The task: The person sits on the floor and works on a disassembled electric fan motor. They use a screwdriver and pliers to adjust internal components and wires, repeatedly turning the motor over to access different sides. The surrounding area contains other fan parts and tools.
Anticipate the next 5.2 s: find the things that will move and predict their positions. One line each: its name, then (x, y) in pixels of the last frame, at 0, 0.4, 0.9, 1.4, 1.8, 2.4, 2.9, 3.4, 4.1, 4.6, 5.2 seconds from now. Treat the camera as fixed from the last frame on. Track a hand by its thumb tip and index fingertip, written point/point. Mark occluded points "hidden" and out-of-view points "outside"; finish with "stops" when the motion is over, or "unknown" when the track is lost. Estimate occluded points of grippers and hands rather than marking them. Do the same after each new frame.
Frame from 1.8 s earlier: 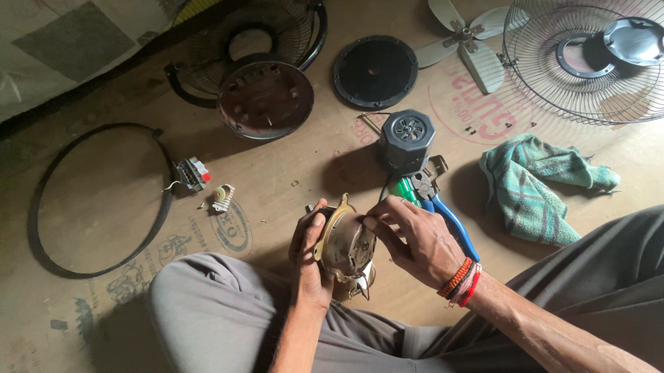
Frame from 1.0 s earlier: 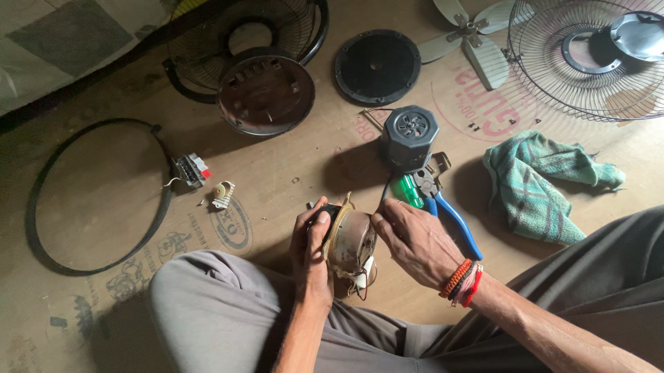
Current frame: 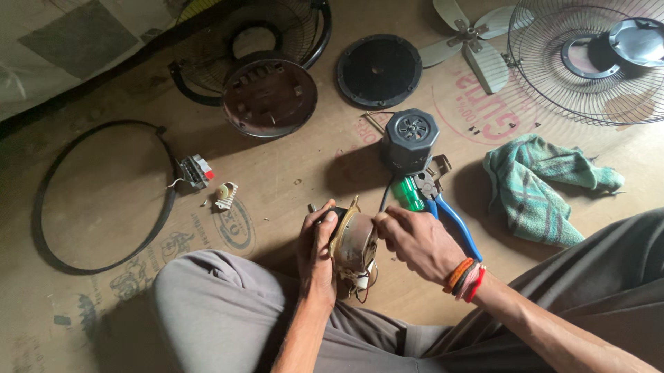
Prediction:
metal fan motor: (351, 241) (350, 241) (351, 241) (353, 242) (355, 243) (353, 242) (352, 240) (353, 242) (371, 204) (358, 208) (356, 208)
dark octagonal motor cover: (410, 139) (410, 139) (410, 139) (410, 139) (410, 139) (410, 139) (410, 139) (410, 139) (410, 139) (412, 132) (458, 103)
left hand: (329, 217)/(333, 204) (326, 216)/(332, 204) (328, 217)/(335, 205) (332, 217)/(337, 205) (332, 216)/(337, 204) (331, 216)/(338, 203) (330, 216)/(335, 205) (328, 216)/(336, 205) (358, 175)/(363, 169) (333, 177)/(343, 173) (333, 177)/(344, 177)
right hand: (386, 219)/(388, 238) (383, 220)/(393, 242) (377, 212)/(384, 239) (390, 215)/(390, 241) (392, 219)/(391, 240) (381, 214)/(392, 238) (388, 219)/(393, 241) (387, 220)/(391, 239) (403, 190)/(393, 215) (396, 156)/(427, 90) (441, 121)/(477, 74)

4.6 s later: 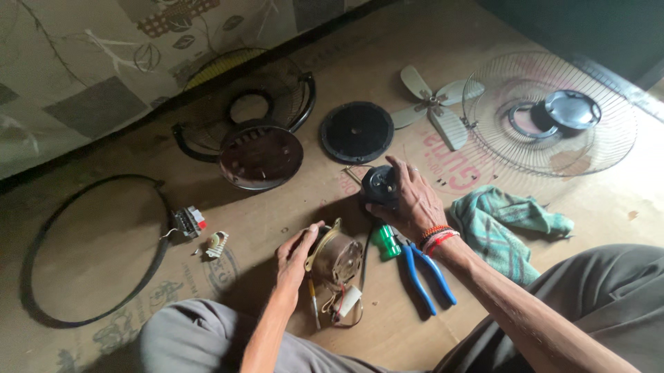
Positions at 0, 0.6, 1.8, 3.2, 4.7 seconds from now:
metal fan motor: (336, 257) (335, 257) (343, 258) (343, 258) (345, 243)
dark octagonal motor cover: (381, 189) (419, 164) (419, 171) stops
long thin bolt: hidden (368, 192) (349, 217) (327, 217) (309, 240)
left hand: (313, 229)/(323, 225) (313, 228)/(324, 228) (338, 213)/(336, 207) (298, 212)/(302, 217) (279, 234)/(292, 240)
right hand: (368, 209)/(390, 155) (405, 179)/(430, 141) (362, 224)/(363, 215) (340, 212)/(342, 218) (322, 274)/(347, 220)

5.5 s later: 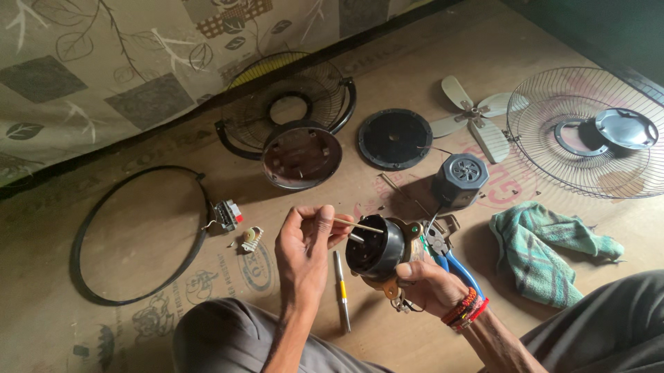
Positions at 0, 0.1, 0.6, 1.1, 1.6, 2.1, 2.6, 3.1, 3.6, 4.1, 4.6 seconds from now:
metal fan motor: (382, 252) (382, 252) (384, 248) (384, 246) (381, 250) (373, 252) (376, 251) (377, 247) (379, 244) (374, 241) (373, 240)
left hand: (328, 209)/(330, 215) (329, 210)/(331, 214) (332, 215)/(327, 215) (355, 234)/(353, 225) (347, 245)/(352, 252) (381, 262)/(359, 250) (373, 260)/(348, 255) (373, 256)/(351, 253) (374, 256)/(350, 252) (341, 244)/(352, 235) (377, 257)/(364, 244)
right hand: (399, 268)/(372, 232) (399, 269)/(372, 233) (388, 270)/(382, 228) (369, 273)/(394, 225) (365, 273)/(403, 224) (372, 285)/(399, 221) (393, 206)/(387, 203) (392, 215)/(393, 205) (396, 212)/(394, 203) (372, 246)/(368, 235) (366, 247)/(365, 235)

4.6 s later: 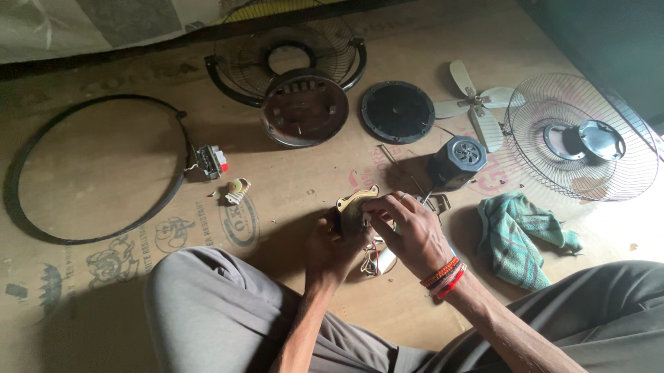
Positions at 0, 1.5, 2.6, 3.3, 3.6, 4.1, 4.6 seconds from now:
small bent metal bracket: (441, 203) (441, 203) (441, 203) (441, 203) (441, 203) (444, 202) (468, 201)
left hand: (370, 233)/(356, 220) (353, 222)/(351, 209) (368, 238)/(358, 220) (377, 236)/(346, 215) stops
right hand: (370, 220)/(371, 208) (381, 214)/(386, 208) (349, 224)/(351, 217) (436, 210)/(444, 208) (449, 227)/(454, 225) (447, 208)/(456, 205) (468, 210)/(470, 200)

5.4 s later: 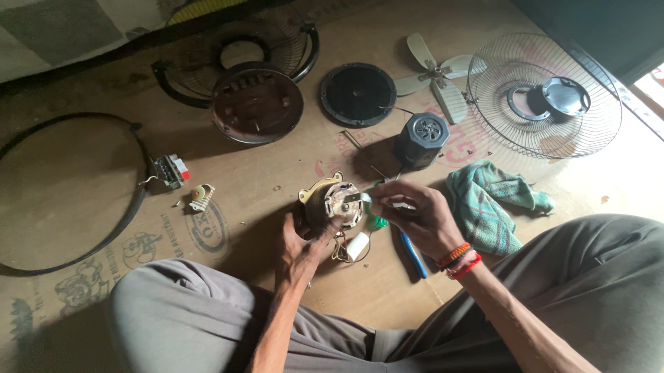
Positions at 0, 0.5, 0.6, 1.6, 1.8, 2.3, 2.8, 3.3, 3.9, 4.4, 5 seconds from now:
small bent metal bracket: (358, 198) (349, 205) (348, 205) (347, 206) (345, 205) (345, 206) (343, 205) (390, 199) hidden hidden hidden
left hand: (338, 224)/(315, 209) (334, 219)/(316, 209) (333, 219)/(314, 210) (334, 216)/(315, 206) (331, 217)/(312, 210) (332, 216)/(312, 212) (330, 216)/(314, 207) (329, 216)/(313, 212) (325, 218)/(312, 208) (320, 216)/(309, 212) (319, 216)/(310, 208)
right hand: (376, 211)/(373, 199) (363, 211)/(360, 197) (365, 211)/(360, 198) (360, 216)/(362, 200) (362, 217)/(364, 196) (389, 206)/(391, 188) (363, 216)/(363, 205) (397, 206)/(395, 190) (416, 196)/(416, 189) (431, 198)/(435, 193) (434, 202)/(439, 198)

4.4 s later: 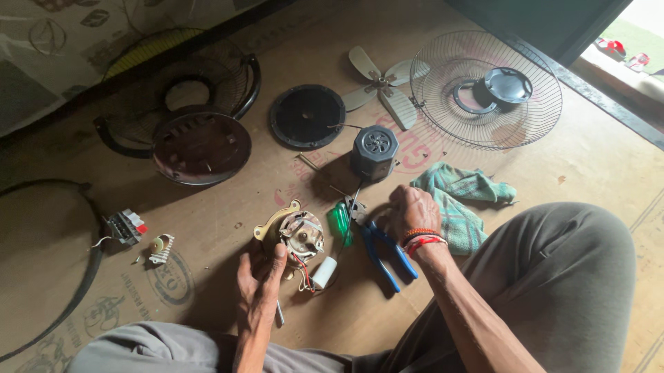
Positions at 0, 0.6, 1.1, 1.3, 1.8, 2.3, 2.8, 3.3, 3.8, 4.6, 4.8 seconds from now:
metal fan motor: (294, 233) (293, 233) (289, 231) (287, 233) (280, 236) (282, 235) (284, 234) (294, 234) stops
left hand: (281, 249)/(274, 244) (280, 250)/(274, 240) (292, 254)/(275, 239) (287, 248)/(280, 237) (296, 249)/(282, 234) (300, 251)/(284, 235) (299, 248)/(285, 234) (296, 250)/(273, 242) (254, 250)/(262, 249) (239, 254)/(230, 244) (293, 242)/(281, 225)
right hand: (393, 207)/(397, 201) (397, 210)/(402, 206) (295, 227)/(290, 215) (287, 236)/(288, 224) (283, 234)/(285, 222) (287, 236)/(289, 221) (301, 227)/(292, 222) (324, 208)/(314, 198) (367, 204)/(367, 199) (368, 219)/(375, 204) (385, 216)/(400, 205)

